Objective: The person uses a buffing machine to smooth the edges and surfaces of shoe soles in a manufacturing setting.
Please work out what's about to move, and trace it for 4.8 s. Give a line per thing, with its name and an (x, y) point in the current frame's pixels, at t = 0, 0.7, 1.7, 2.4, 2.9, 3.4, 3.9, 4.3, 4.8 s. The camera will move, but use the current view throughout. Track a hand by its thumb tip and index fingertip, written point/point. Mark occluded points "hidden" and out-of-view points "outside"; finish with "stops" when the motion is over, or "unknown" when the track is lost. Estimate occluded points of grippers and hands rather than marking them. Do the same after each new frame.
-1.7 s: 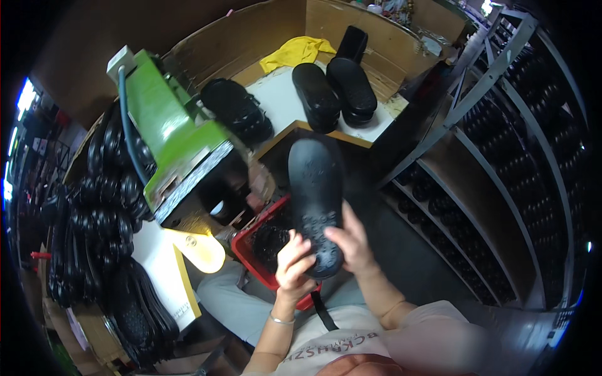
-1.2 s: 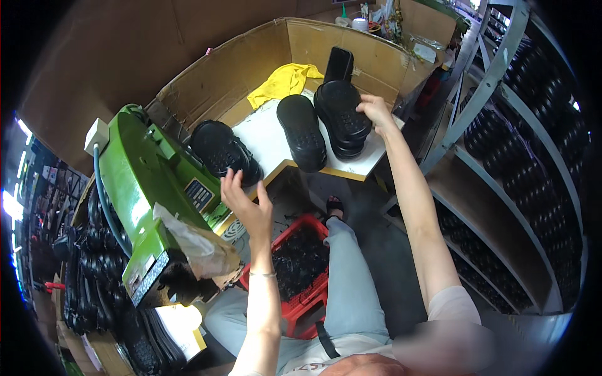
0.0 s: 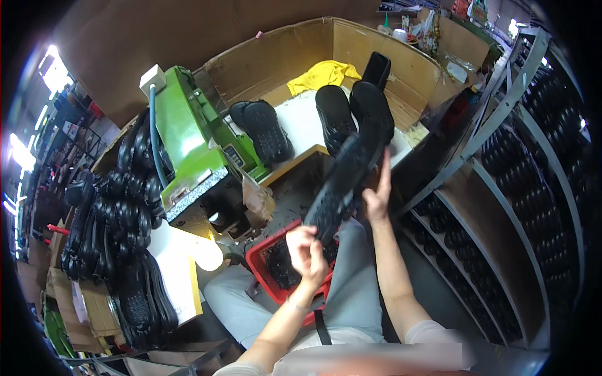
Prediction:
black shoe sole: (344, 183) (300, 216) (252, 257) (289, 238) (288, 234) (251, 258) (281, 237) (300, 232) (271, 244)
left hand: (314, 238)/(311, 240) (276, 250)/(255, 242) (232, 282)/(218, 276) (286, 250)/(271, 241) (252, 260)/(238, 255) (224, 285)/(213, 283) (280, 250)/(264, 242) (283, 250)/(266, 237) (239, 281)/(229, 266)
right hand: (364, 191)/(383, 147) (324, 198)/(343, 159) (271, 247)/(287, 211) (305, 245)/(304, 232) (320, 219)/(331, 194) (277, 247)/(282, 222) (284, 243)/(288, 221) (320, 224)/(331, 212) (293, 236)/(306, 201)

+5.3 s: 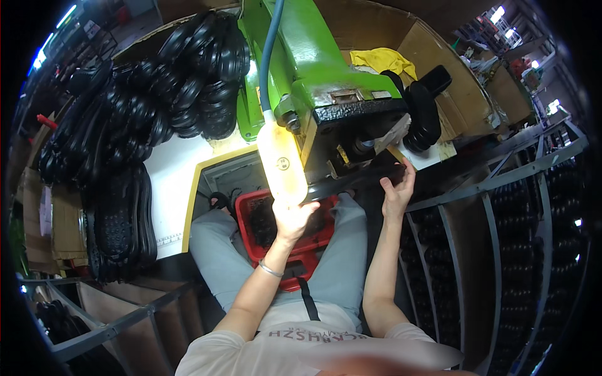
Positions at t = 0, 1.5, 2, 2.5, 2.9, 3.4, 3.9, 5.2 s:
black shoe sole: (350, 180) (400, 100) (398, 92) stops
black shoe sole: hidden (333, 82) (333, 82) (393, 152) (326, 227) (339, 186) (305, 192) (306, 196)
left hand: (318, 206)/(300, 185) (304, 209)/(283, 197) (292, 209)/(294, 220) (298, 240)/(296, 225) (315, 243)/(306, 222) (300, 213)/(284, 183) (271, 218)/(253, 198) (304, 203)/(290, 191)
right hand: (381, 178)/(404, 157) (394, 119)/(405, 114) (335, 129)/(341, 108) (389, 188)/(405, 171) (340, 234)/(355, 207) (368, 184)/(396, 159) (342, 185)/(375, 159) (323, 199)/(329, 184)

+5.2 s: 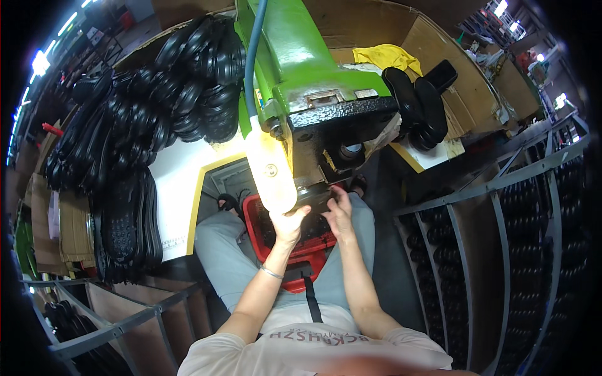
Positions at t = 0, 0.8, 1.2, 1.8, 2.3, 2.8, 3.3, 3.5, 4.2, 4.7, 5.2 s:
black shoe sole: (310, 197) (280, 205) (291, 204) (317, 193) (294, 199) (403, 176) (432, 103) (440, 104) (440, 104) hidden hidden
black shoe sole: (322, 78) (322, 78) (322, 78) (322, 78) (322, 78) (322, 78) (322, 78) (322, 78) (353, 69) (441, 101) (437, 99)
left hand: (307, 205)/(294, 193) (229, 221)/(216, 214) (275, 215)/(265, 203) (314, 208)/(297, 189) (250, 220)/(237, 203) (363, 253)/(368, 245) (313, 236)/(312, 233) (310, 235)/(308, 231) (310, 252)/(309, 249) (315, 254)/(310, 254) (260, 301)/(249, 302)
right hand: (328, 200)/(335, 185) (325, 203)/(349, 177) (303, 204)/(319, 185) (343, 197)/(354, 187) (332, 198)/(359, 182) (413, 205)/(424, 170) (446, 112)/(447, 106) (398, 121)/(399, 110) (359, 98)/(360, 97) (446, 126)/(444, 120) (357, 130)/(355, 120)

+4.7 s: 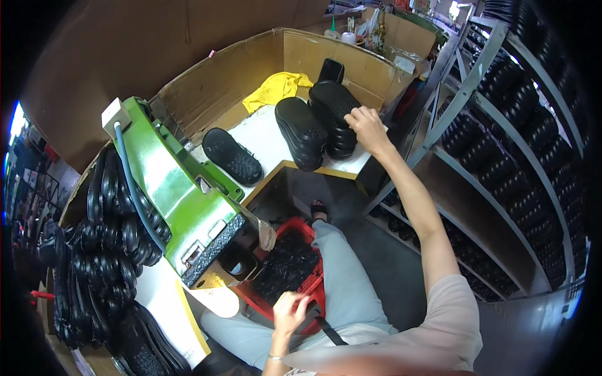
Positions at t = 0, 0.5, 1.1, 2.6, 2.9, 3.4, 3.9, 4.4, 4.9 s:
black shoe sole: (232, 156) (232, 156) (288, 225) (245, 284) (256, 275) (270, 259) (271, 259) (234, 294) (259, 267)
left hand: (306, 300)/(302, 302) (290, 358)/(281, 363) (300, 362)/(292, 366) (248, 295)/(233, 294) (263, 280)/(246, 279) (275, 269)/(252, 263) (264, 286)/(237, 282) (223, 321)/(208, 319) (265, 269)/(250, 264)
right hand: (353, 125)/(348, 120) (276, 182)/(270, 175) (280, 228)/(284, 218) (274, 263)/(274, 235) (268, 270)/(269, 248) (292, 244)/(289, 225) (307, 222)/(322, 194) (267, 262)/(272, 236) (266, 263)/(270, 246)

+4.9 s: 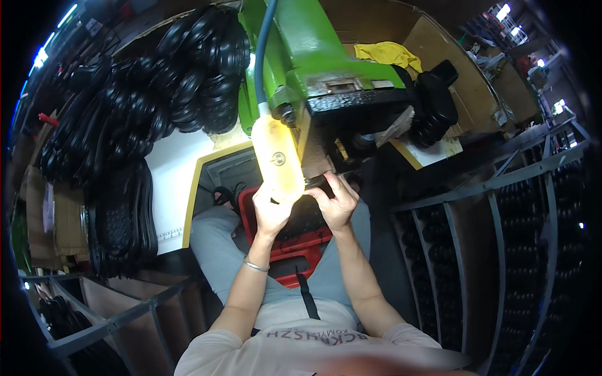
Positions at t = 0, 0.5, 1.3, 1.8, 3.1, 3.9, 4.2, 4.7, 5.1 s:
black shoe sole: (307, 185) (312, 193) (281, 195) (286, 209) (328, 186) (267, 198) (280, 205) (346, 209) (414, 94)
left hand: (299, 195)/(289, 181) (302, 195)/(286, 183) (222, 215)/(215, 203) (277, 220)/(262, 204) (303, 196)/(285, 184) (229, 219)/(217, 215) (244, 226)/(235, 220) (267, 218)/(251, 202) (300, 226)/(302, 224)
right hand: (307, 189)/(324, 174) (329, 196)/(333, 184) (317, 197)/(345, 168) (321, 211)/(327, 196) (356, 186)/(383, 174) (300, 199)/(327, 171) (311, 203)/(343, 171) (384, 229)/(408, 212) (417, 123)/(434, 121)

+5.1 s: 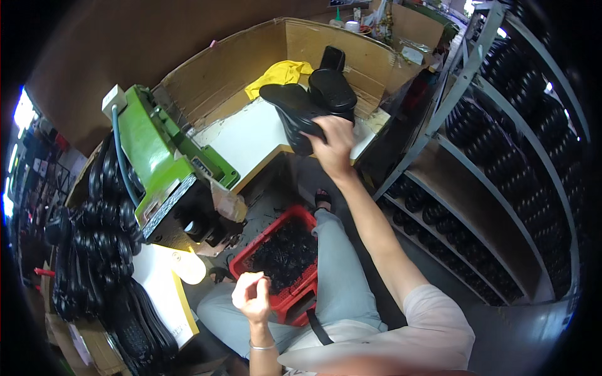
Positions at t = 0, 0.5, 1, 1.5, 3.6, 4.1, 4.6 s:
stack of black shoe soles: (334, 103) (334, 103) (336, 112) (333, 116) hidden hidden hidden
left hand: (261, 279)/(260, 277) outside (311, 284)/(311, 283) (279, 100)/(292, 103) (297, 356)/(284, 368) (303, 366)/outside (219, 324)/(219, 338)
right hand: (309, 134)/(319, 123) (349, 130)/(351, 120) (343, 114)/(348, 110) (345, 86)/(334, 96) (444, 180)/(447, 182) (307, 234)/(310, 226) (304, 257)/(303, 252)

